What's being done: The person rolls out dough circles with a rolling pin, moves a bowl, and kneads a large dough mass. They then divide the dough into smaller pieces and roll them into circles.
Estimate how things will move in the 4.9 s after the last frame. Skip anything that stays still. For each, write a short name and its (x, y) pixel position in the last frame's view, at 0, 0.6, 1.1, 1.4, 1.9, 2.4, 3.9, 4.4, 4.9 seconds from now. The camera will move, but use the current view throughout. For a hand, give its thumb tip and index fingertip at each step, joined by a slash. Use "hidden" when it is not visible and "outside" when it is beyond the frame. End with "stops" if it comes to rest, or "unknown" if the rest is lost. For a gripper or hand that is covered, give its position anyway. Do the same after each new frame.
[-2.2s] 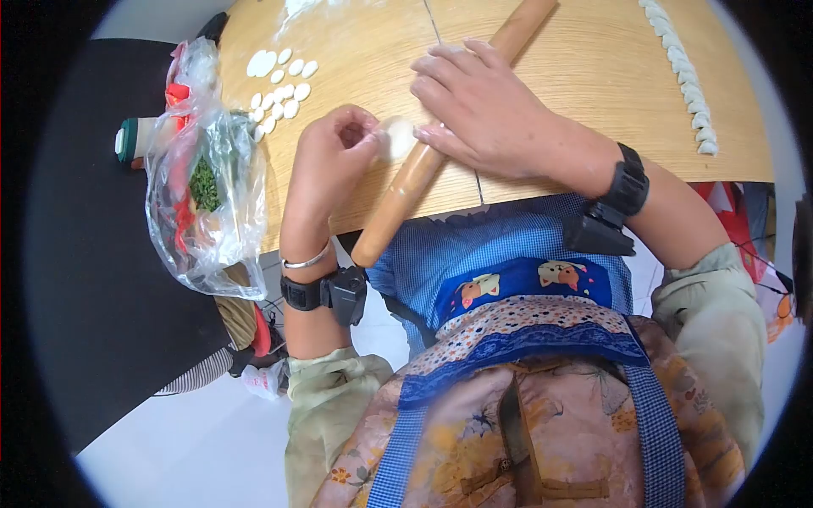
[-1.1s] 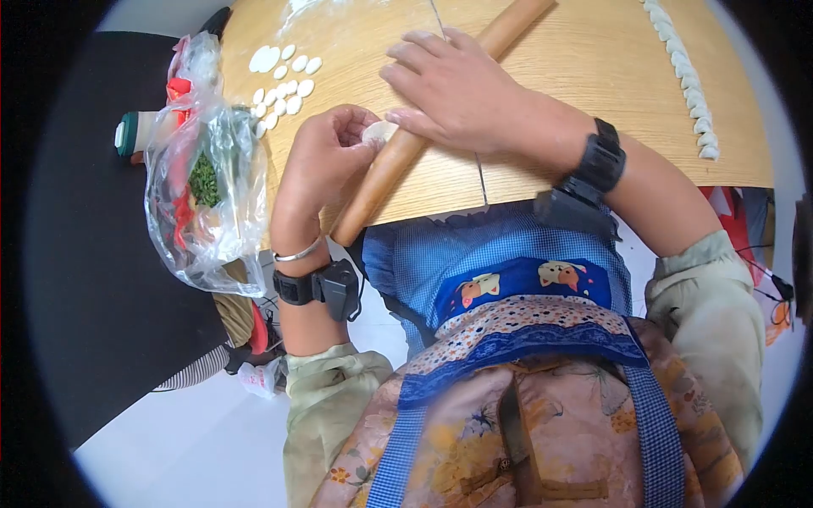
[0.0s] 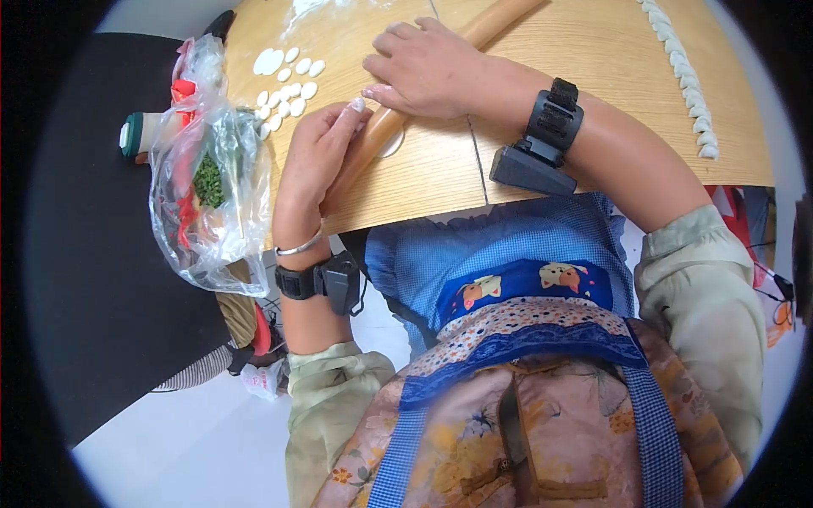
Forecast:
wooden rolling pin: (413, 93) (450, 116) (414, 98) (431, 103) (429, 109) (426, 109) (441, 119) (463, 145) (454, 133)
round dough wrapper: (384, 136) (373, 131) (366, 130) (376, 133) (382, 128) (383, 127) (397, 143) (363, 130) (366, 132)
left hand: (361, 105)/(368, 120) (369, 127)/(374, 110) (366, 113)/(368, 119) (373, 126)/(372, 126) (360, 117)/(364, 127) (368, 128)/(365, 128) (380, 143)/(377, 130) (353, 125)/(350, 113) (366, 131)/(351, 106)
right hand: (368, 94)/(378, 66) (438, 147)/(426, 97) (388, 116)/(399, 78) (418, 137)/(419, 86) (395, 127)/(403, 81) (388, 118)/(386, 74) (440, 138)/(423, 92) (444, 121)/(454, 100) (441, 111)/(451, 93)

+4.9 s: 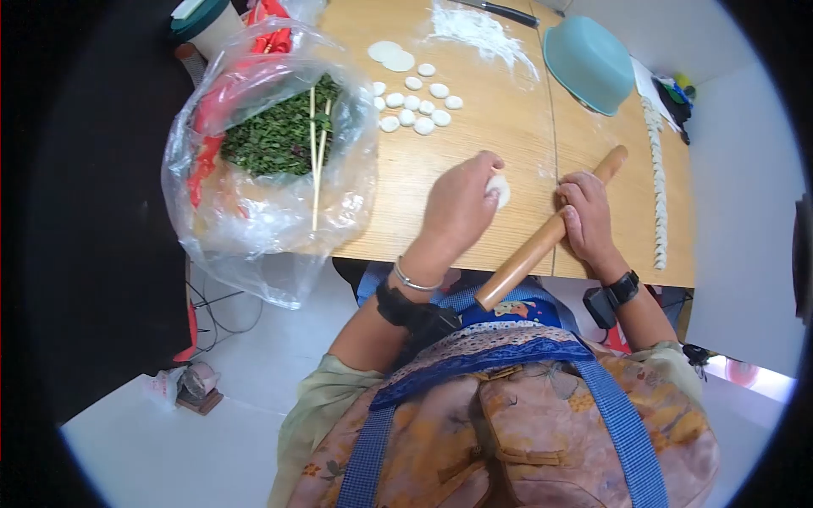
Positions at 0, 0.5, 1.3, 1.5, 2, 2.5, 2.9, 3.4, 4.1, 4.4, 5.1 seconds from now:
wooden rolling pin: (559, 224) (558, 224) (559, 193) (560, 193) (560, 189) (559, 179) (553, 181) (547, 182) (550, 191) (538, 170) (553, 192)
round dough wrapper: (497, 190) (494, 188) (498, 186) (503, 187) (513, 168) (516, 166) (517, 170) (512, 176) (510, 175) (512, 165) (515, 175)
left hand: (494, 189)/(496, 164) (490, 184)/(495, 162) (503, 182)/(501, 163) (510, 179)/(508, 160) (509, 163)/(513, 147) (510, 160)/(515, 149) (510, 165)/(523, 151) (508, 159)/(512, 149) (507, 162)/(508, 159) (511, 159)/(507, 154) (515, 161)/(516, 155)
right hand: (563, 208)/(564, 196) (565, 207)/(566, 197) (551, 184)/(555, 181) (554, 183)/(556, 180) (547, 181)/(552, 180) (550, 168)/(559, 165) (551, 165)/(557, 159) (543, 169)/(548, 160) (549, 192)/(558, 174) (534, 154)/(540, 140) (550, 176)/(556, 165)

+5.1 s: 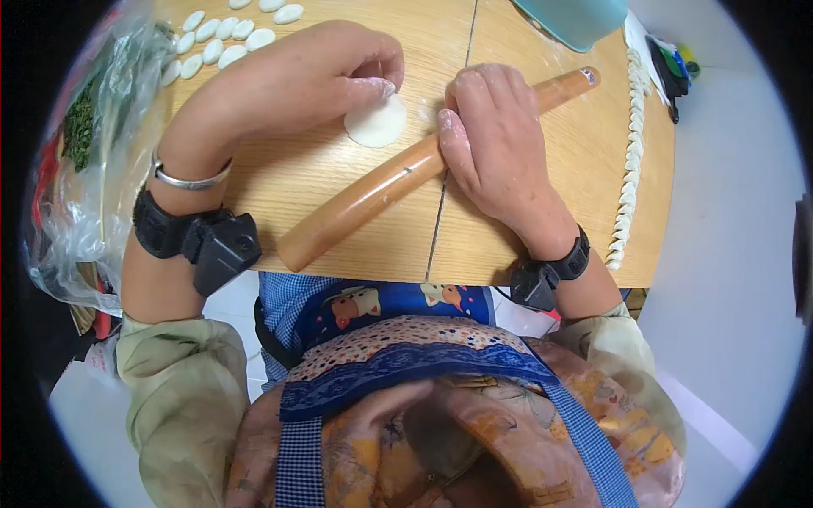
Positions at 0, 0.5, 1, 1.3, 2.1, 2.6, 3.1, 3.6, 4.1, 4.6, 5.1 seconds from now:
wooden rolling pin: (445, 150) (425, 114) (442, 145) (436, 134) (439, 137) (419, 99) (434, 133) (428, 128) (427, 83) (443, 131) (423, 98)
round dough wrapper: (375, 119) (374, 109) (378, 109) (370, 113) (383, 91) (365, 86) (370, 91) (354, 99) (358, 102) (363, 105) (366, 101)
left hand: (375, 96)/(382, 86) (360, 94)/(369, 81) (379, 94)/(381, 87) (387, 77)/(386, 71) (375, 100)/(379, 89) (378, 63)/(350, 79) (362, 96)/(364, 86) (355, 84)/(357, 69) (364, 73)/(361, 64) (375, 100)/(365, 97) (378, 74)/(363, 72)
right hand: (441, 122)/(455, 104) (413, 67)/(429, 54) (438, 131)/(449, 116) (429, 102)/(442, 89) (431, 117)/(447, 103) (395, 52)/(419, 39) (421, 131)/(453, 107) (416, 100)/(437, 85) (386, 41)/(415, 26) (425, 136)/(454, 113) (409, 55)/(426, 42)

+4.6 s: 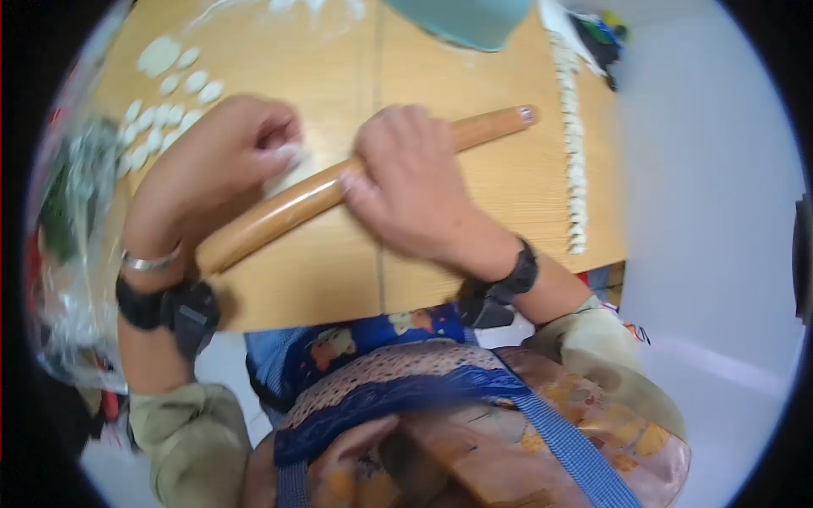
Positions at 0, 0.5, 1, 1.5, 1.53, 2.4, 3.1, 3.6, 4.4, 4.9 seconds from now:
wooden rolling pin: (362, 171) (340, 144) (365, 194) (334, 146) (333, 146) (352, 179) (357, 194) (350, 175) (357, 190) (356, 187)
left hand: (296, 159)/(288, 157) (293, 135)/(281, 136) (300, 156)/(295, 154) (293, 129)/(287, 133) (293, 131)/(288, 133) (298, 133)/(281, 145) (289, 155)/(280, 151) (294, 136)/(277, 143) (286, 151)/(282, 146) (294, 154)/(293, 145)
right hand: (346, 181)/(369, 152) (319, 108)/(332, 91) (354, 184)/(366, 162) (293, 93)/(306, 79) (294, 92)/(308, 79) (337, 154)/(349, 133) (348, 189)/(362, 163) (329, 151)/(340, 127) (351, 177)/(357, 162) (344, 172)/(353, 156)

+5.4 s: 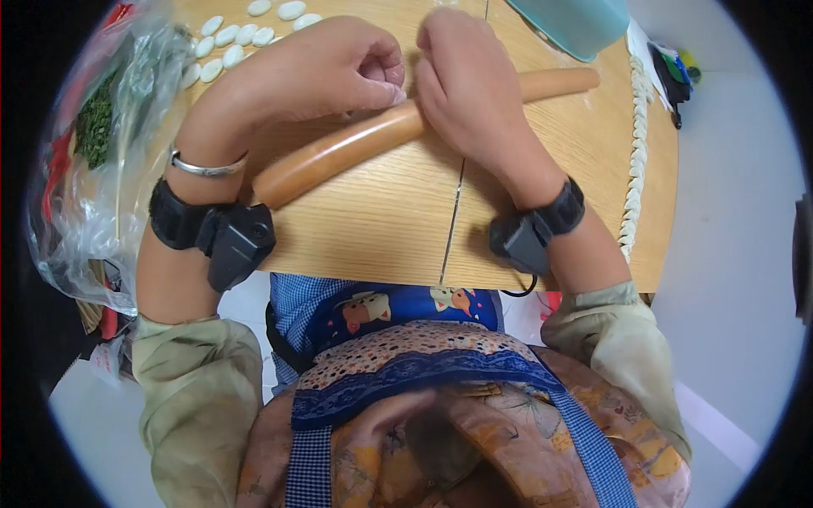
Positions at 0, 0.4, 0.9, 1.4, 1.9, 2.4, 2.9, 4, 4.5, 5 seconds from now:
wooden rolling pin: (427, 114) (449, 155) (446, 148) (422, 96) (450, 155) (448, 151) (423, 103) (425, 113) (446, 149) (447, 152)
round dough wrapper: (383, 121) (384, 117) (376, 113) (376, 113) (376, 111) (377, 119) (372, 109) (368, 112) stops
left hand: (395, 89)/(391, 83) (374, 111)/(377, 104) (391, 90)/(384, 90) (395, 63)/(388, 75) (368, 98)/(373, 90) (402, 94)/(388, 94) (398, 64)/(391, 66) (401, 59)/(375, 91) (369, 100)/(371, 97) (363, 95)/(365, 81)
right hand: (417, 57)/(428, 47) (448, 139)/(460, 128) (441, 128)/(453, 113) (398, 25)/(412, 21) (455, 136)/(466, 122) (450, 124)/(458, 110) (403, 34)/(421, 27) (402, 63)/(418, 47) (441, 137)/(458, 117) (445, 140)/(461, 124)

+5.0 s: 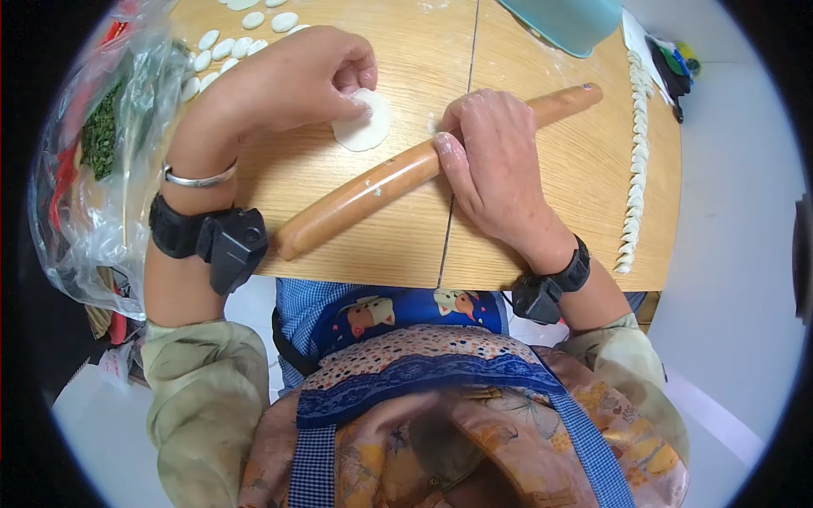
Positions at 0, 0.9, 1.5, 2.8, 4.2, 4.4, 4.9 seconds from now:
wooden rolling pin: (441, 154) (431, 134) (446, 148) (470, 140) stops
round dough wrapper: (362, 121) (363, 114) (364, 114) outside stops
left hand: (357, 102)/(358, 88) (382, 77)/(366, 86) (359, 103)/(359, 88) (170, 46)/(174, 34) (222, 54)/(232, 26) (242, 25)/(250, 7) (281, 1)/outside
right hand: (438, 143)/(453, 126) (417, 103)/(433, 89) (432, 135)/(452, 111) (439, 142)/(455, 121) stops

